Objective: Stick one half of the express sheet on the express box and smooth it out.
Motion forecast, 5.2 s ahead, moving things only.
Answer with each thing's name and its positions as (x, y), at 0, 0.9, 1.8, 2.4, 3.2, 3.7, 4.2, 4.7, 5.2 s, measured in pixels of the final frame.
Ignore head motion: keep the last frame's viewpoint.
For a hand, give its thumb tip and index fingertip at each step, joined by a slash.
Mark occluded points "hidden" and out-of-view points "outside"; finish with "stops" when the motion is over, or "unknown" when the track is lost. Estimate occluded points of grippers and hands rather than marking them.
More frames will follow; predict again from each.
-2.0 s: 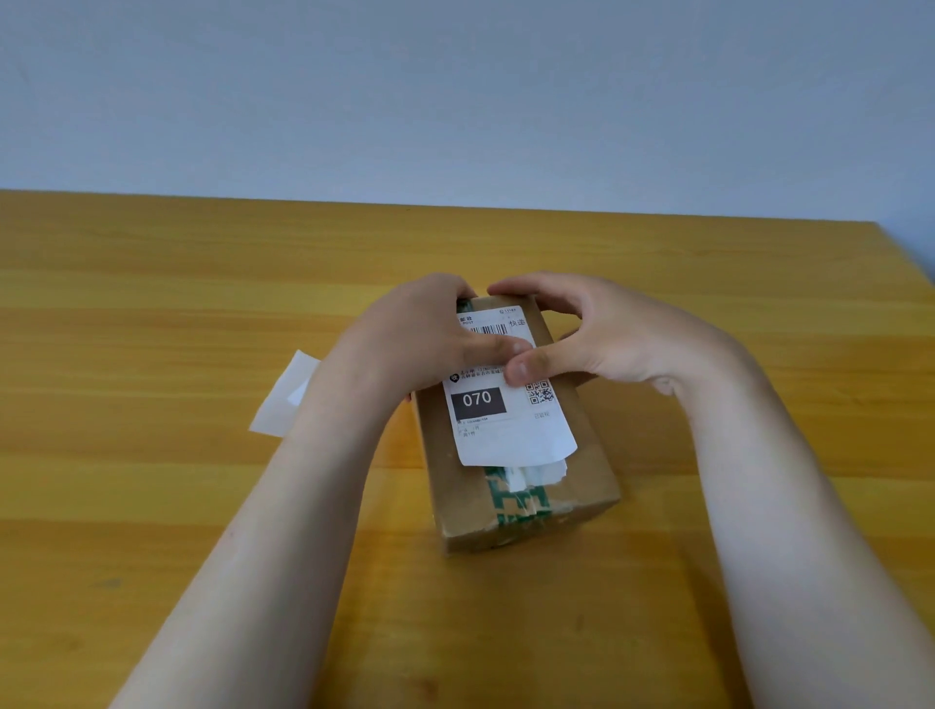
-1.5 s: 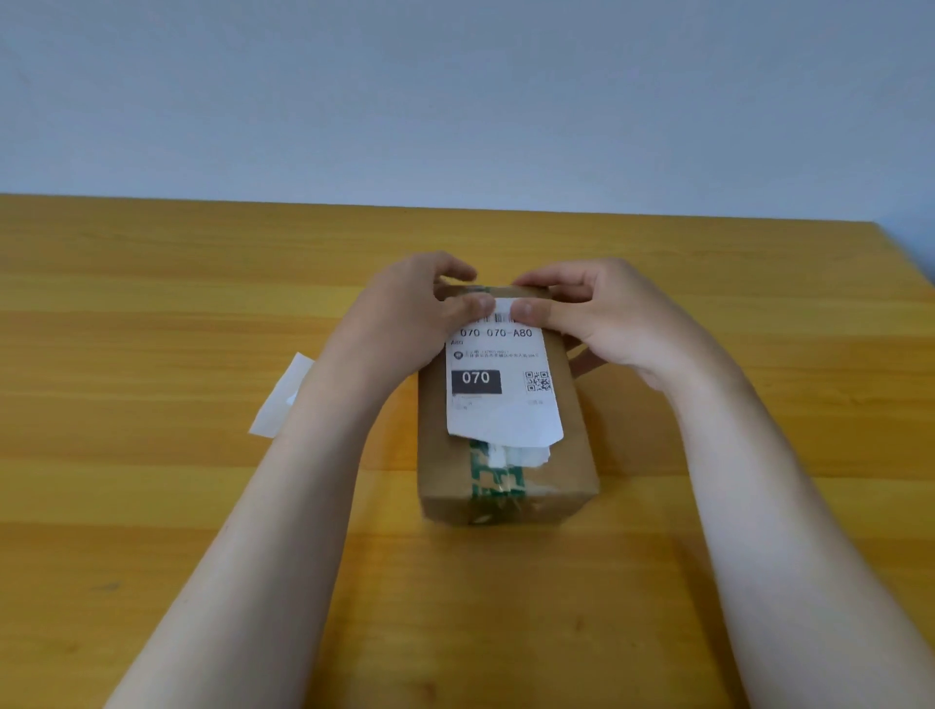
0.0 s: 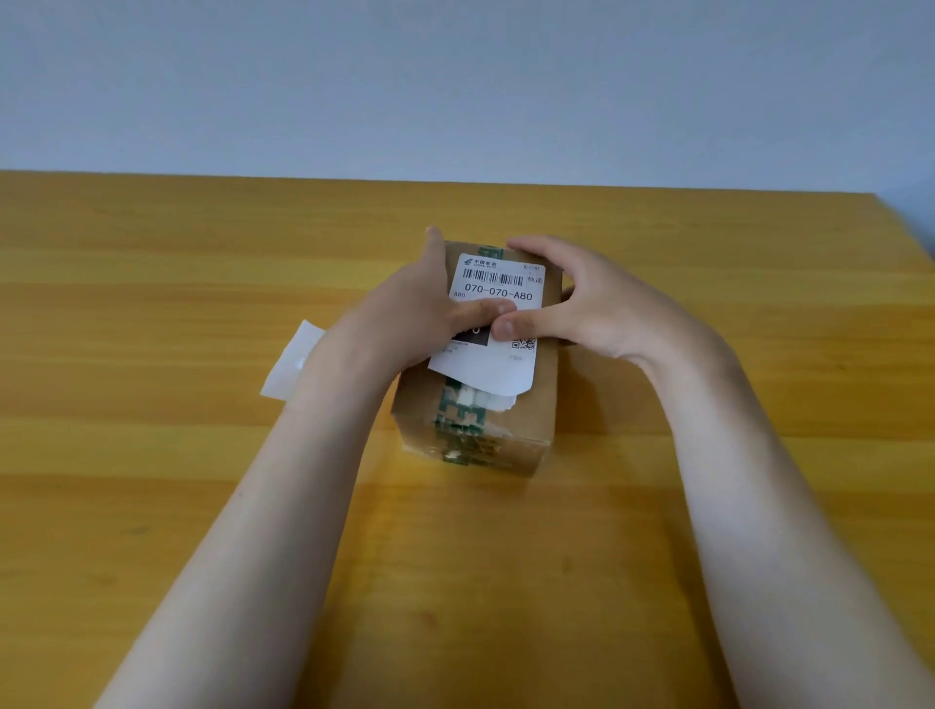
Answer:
brown cardboard box with white shipping label: (481, 354) (465, 482) (458, 538) (459, 550) (523, 545) (521, 546) (521, 564) (525, 567) (522, 513)
left hand: (507, 297)/(434, 219) (505, 512)/(471, 327) (488, 504)/(470, 373) (460, 586)/(454, 384) (533, 500)/(475, 409) (519, 488)/(483, 417) (502, 574)/(490, 412) (523, 551)/(487, 407) (505, 436)/(453, 389)
right hand: (490, 328)/(498, 241) (476, 560)/(507, 338) (445, 533)/(517, 376) (435, 654)/(515, 385) (501, 527)/(533, 393) (495, 500)/(531, 379) (479, 658)/(529, 394) (503, 606)/(545, 407) (482, 466)/(508, 361)

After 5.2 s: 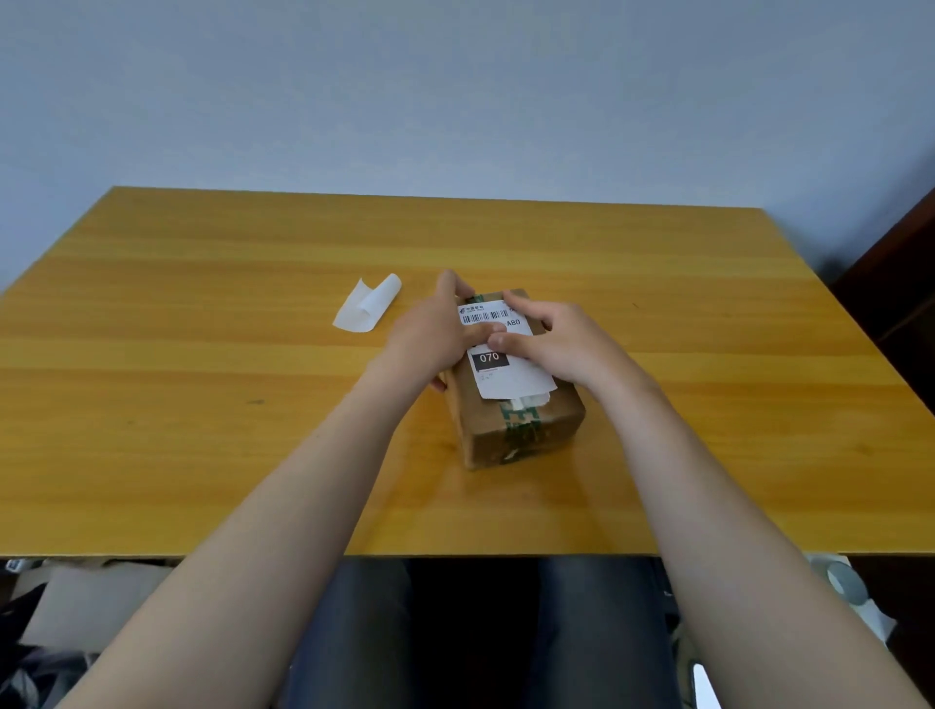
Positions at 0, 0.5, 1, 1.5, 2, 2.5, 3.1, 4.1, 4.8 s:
brown cardboard box with white shipping label: (510, 376) (505, 371) (507, 376) (504, 377) (504, 378) (504, 382) (500, 384) (480, 394) (472, 387)
left hand: (498, 327)/(466, 303) (504, 356)/(467, 302) (507, 364)/(467, 301) (504, 333)/(462, 302) (497, 364)/(465, 308) (498, 378)/(467, 308) (494, 354)/(464, 306) (473, 368)/(465, 296) (462, 368)/(445, 336)
right hand: (486, 334)/(500, 287) (485, 375)/(500, 290) (484, 354)/(498, 288) (485, 337)/(506, 291) (468, 381)/(505, 298) (461, 391)/(503, 296) (469, 369)/(507, 302) (474, 370)/(526, 293) (461, 367)/(499, 317)

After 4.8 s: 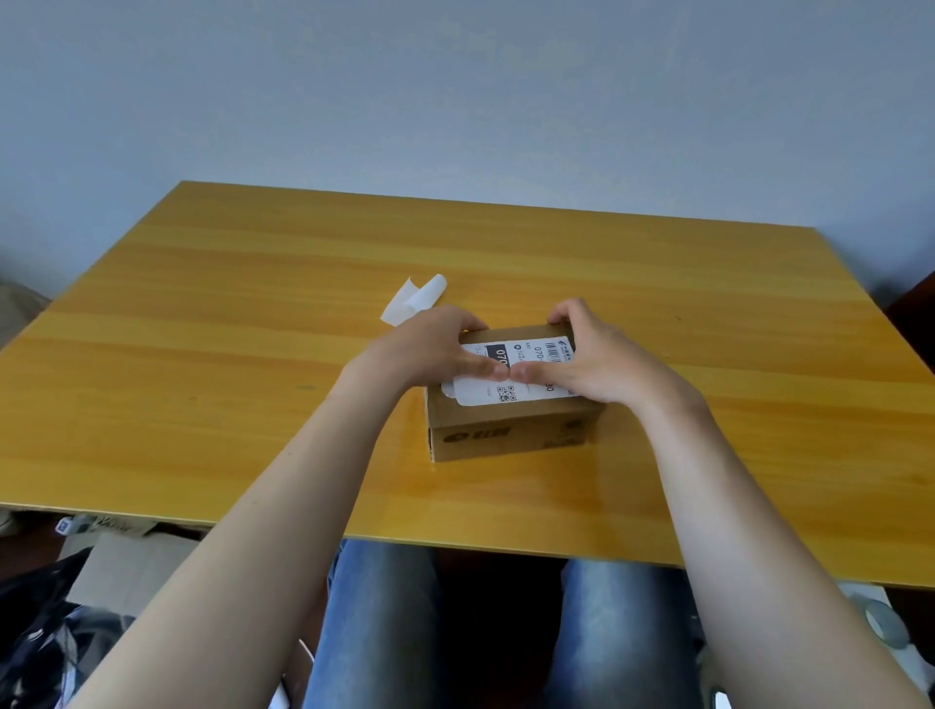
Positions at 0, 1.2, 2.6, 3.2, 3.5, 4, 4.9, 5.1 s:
left hand: (507, 368)/(490, 337) (508, 330)/(508, 342) (535, 370)/(505, 349) (548, 355)/(504, 350) (553, 337)/(508, 345) (512, 389)/(461, 327) (480, 332)/(479, 345) (504, 379)/(486, 336)
right hand: (507, 366)/(544, 321) (514, 331)/(527, 342) (546, 335)/(551, 316) (543, 348)/(551, 325) (553, 325)/(550, 329) (520, 361)/(529, 346) (509, 346)/(526, 365) (509, 377)/(526, 373)

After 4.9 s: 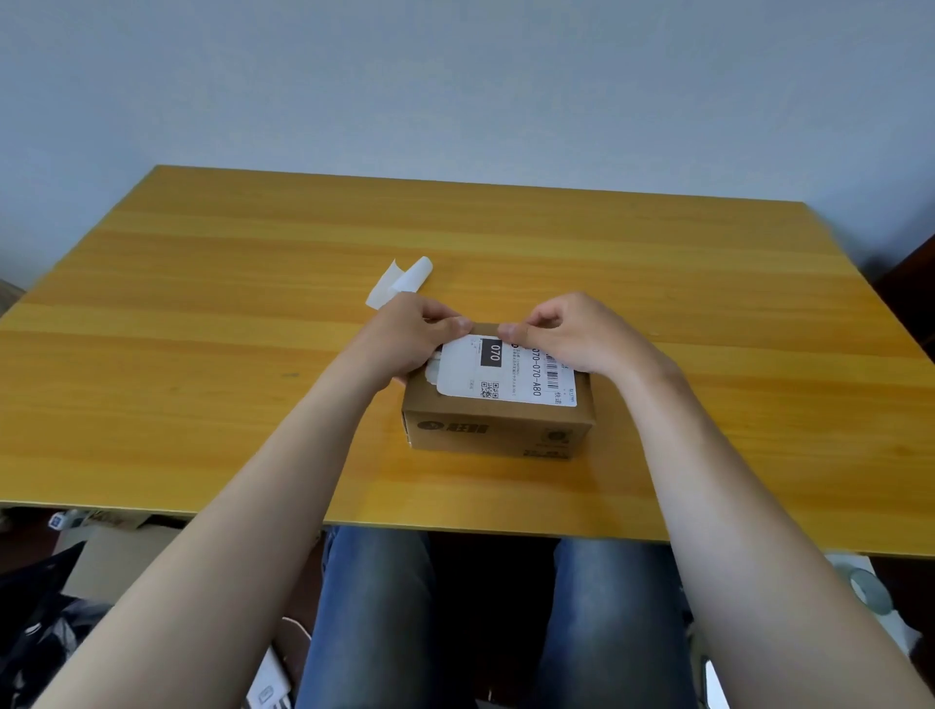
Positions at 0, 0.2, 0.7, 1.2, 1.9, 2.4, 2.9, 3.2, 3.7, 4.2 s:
brown cardboard box with white shipping label: (500, 387) (501, 387) (502, 388) (510, 359) (509, 362) (512, 365) (512, 367) (511, 362) (506, 327) (528, 315)
left hand: (466, 314)/(465, 327) (491, 361)/(472, 318) (473, 315)/(474, 318) (507, 322)/(467, 301) (495, 379)/(464, 297) (515, 357)/(463, 326) (479, 386)/(476, 307) (482, 364)/(474, 308) (468, 309)/(444, 331) (509, 315)/(476, 322)
right hand: (495, 328)/(514, 347) (495, 359)/(513, 354) (492, 324)/(517, 352) (515, 314)/(565, 289) (492, 365)/(573, 281) (519, 347)/(547, 308) (559, 390)/(550, 297) (551, 364)/(562, 286) (561, 299)/(588, 257) (550, 289)/(558, 257)

